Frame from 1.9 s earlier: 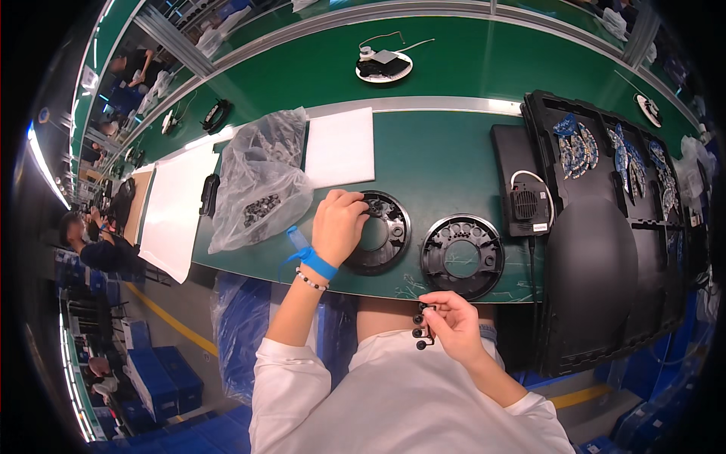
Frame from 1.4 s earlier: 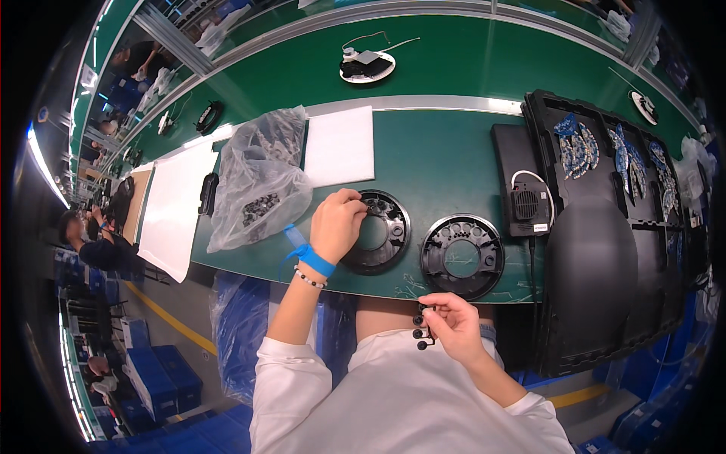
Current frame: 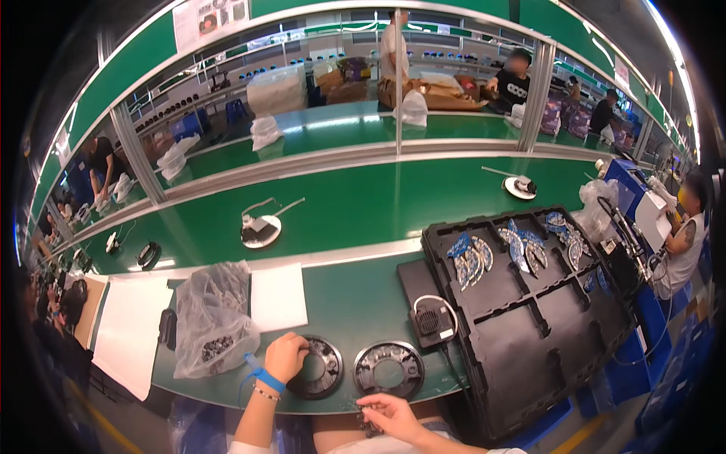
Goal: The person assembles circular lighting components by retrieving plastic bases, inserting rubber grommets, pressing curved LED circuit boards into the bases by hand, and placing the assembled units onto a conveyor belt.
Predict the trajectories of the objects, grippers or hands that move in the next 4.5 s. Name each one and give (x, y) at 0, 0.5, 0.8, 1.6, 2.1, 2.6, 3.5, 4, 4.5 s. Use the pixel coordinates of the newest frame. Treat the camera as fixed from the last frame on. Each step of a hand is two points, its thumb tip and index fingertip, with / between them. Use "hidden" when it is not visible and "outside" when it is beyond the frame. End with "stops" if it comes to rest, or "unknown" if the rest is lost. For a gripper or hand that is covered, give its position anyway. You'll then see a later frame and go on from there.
black rubber grommet strip: (366, 422) (393, 416) (372, 402) (387, 355) stops
curved blue LED circuit board: (481, 254) (481, 254) (481, 254) (481, 254) (481, 254) (481, 254) (483, 252) (475, 252) (441, 278)
curved blue LED circuit board: hidden hidden hidden hidden hidden hidden hidden (481, 244) (485, 259)
left hand: (306, 351)/(304, 347) (303, 343)/(300, 341) (343, 404)/(339, 384) (373, 370)/(375, 354) (380, 358)/(381, 348) (304, 383)/(302, 370) (281, 396)/(277, 383) (268, 404)/(264, 394) (308, 402)/(304, 390)
right hand: (363, 410)/(356, 399) (393, 406)/(391, 392) (377, 403)/(380, 392) (411, 385)/(415, 375) (403, 393)/(402, 388) (543, 335)/(544, 329) (476, 248)/(486, 243) (463, 253)/(477, 250) (456, 267)/(460, 265)

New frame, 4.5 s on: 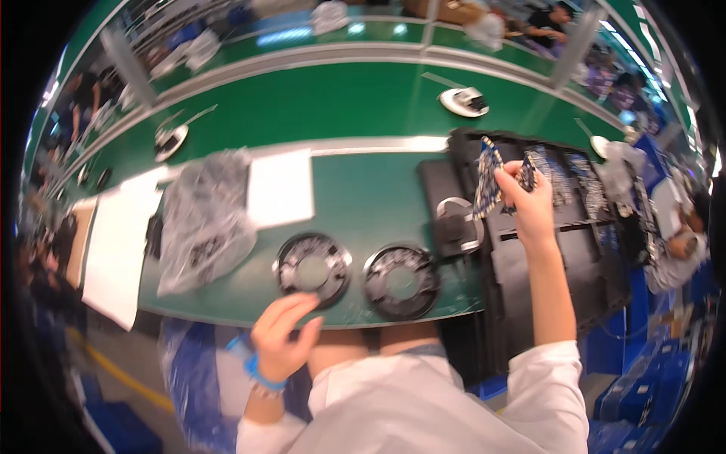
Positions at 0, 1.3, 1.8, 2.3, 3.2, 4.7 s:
curved blue LED circuit board: (487, 179) (307, 246) (311, 246) (310, 246) (317, 244) (312, 247)
curved blue LED circuit board: (526, 174) (424, 332) (425, 329) (438, 324) (439, 320) (409, 287)
left hand: (313, 317)/(310, 302) (292, 242)/(289, 239) (301, 249)/(297, 245) (304, 257)/(302, 244) (304, 257)/(305, 246) (389, 301)/(396, 279)
right hand: (495, 176)/(499, 174) (394, 332)/(395, 329) (402, 329)/(397, 329) (421, 320)/(410, 326) (425, 316)/(413, 323) (410, 288)/(412, 283)

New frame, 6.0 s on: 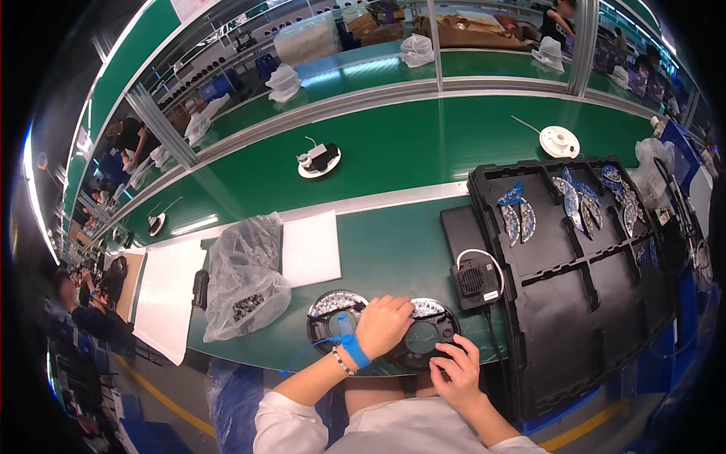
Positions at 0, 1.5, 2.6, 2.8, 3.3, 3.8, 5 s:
black plastic ring base: (339, 321) (339, 321) (339, 321) (339, 321) (339, 321) (339, 321) (313, 246)
black plastic ring base: (423, 334) (420, 329) (320, 207) (323, 169) (329, 177) (282, 187) (282, 187)
curved blue LED circuit board: (336, 302) (336, 302) (336, 302) (336, 302) (336, 302) (336, 302) (301, 217)
curved blue LED circuit board: (422, 308) (420, 301) (300, 194) (319, 163) (326, 165) (283, 175) (283, 175)
left hand: (410, 321)/(411, 308) (413, 323)/(410, 312) (332, 336)/(318, 325) (332, 336)/(320, 326) (334, 342)/(323, 331) (321, 341)/(312, 328) (310, 345)/(304, 334)
right hand: (434, 365)/(435, 360) (434, 363)/(434, 357) (382, 223)/(378, 219) (357, 175)/(360, 167) (360, 186)/(357, 180) (349, 263)/(360, 253) (344, 214)/(353, 212)

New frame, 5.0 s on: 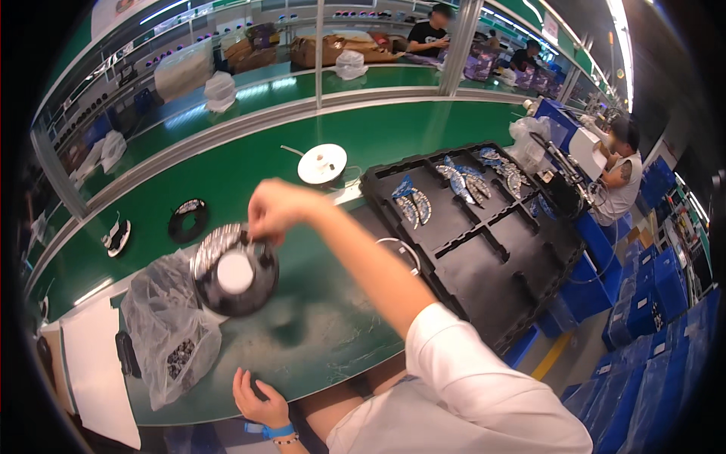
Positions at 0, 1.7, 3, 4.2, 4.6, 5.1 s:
black plastic ring base: (235, 271) (279, 219) stops
curved blue LED circuit board: (216, 245) hidden hidden (272, 205) stops
left hand: (256, 384)/(246, 374) (283, 383)/(274, 378) outside (291, 433)/(274, 426) (272, 423)/(260, 416) (342, 425)/(330, 400)
right hand: (254, 235)/(262, 233) (260, 160)/(244, 147) (252, 392)/(214, 389) (320, 435)/(315, 429) outside (330, 382)/(337, 390)

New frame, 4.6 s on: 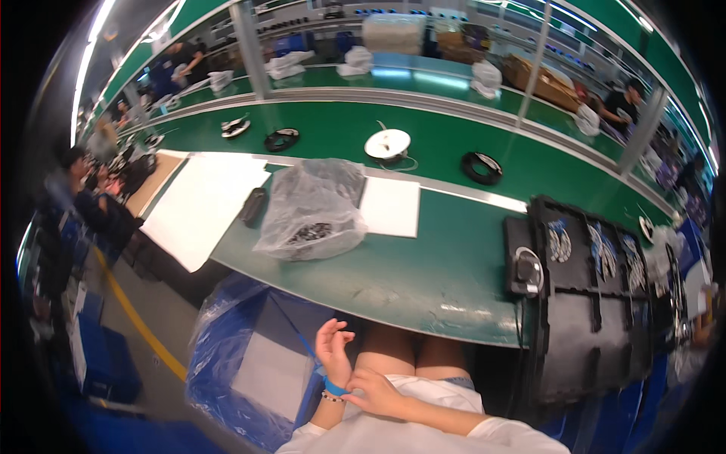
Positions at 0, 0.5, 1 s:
left hand: (339, 333)/(335, 320) (401, 367)/(410, 341) (349, 365)/(356, 363)
right hand: (345, 399)/(350, 390) (424, 326)/(422, 337) (451, 343)/(464, 308)

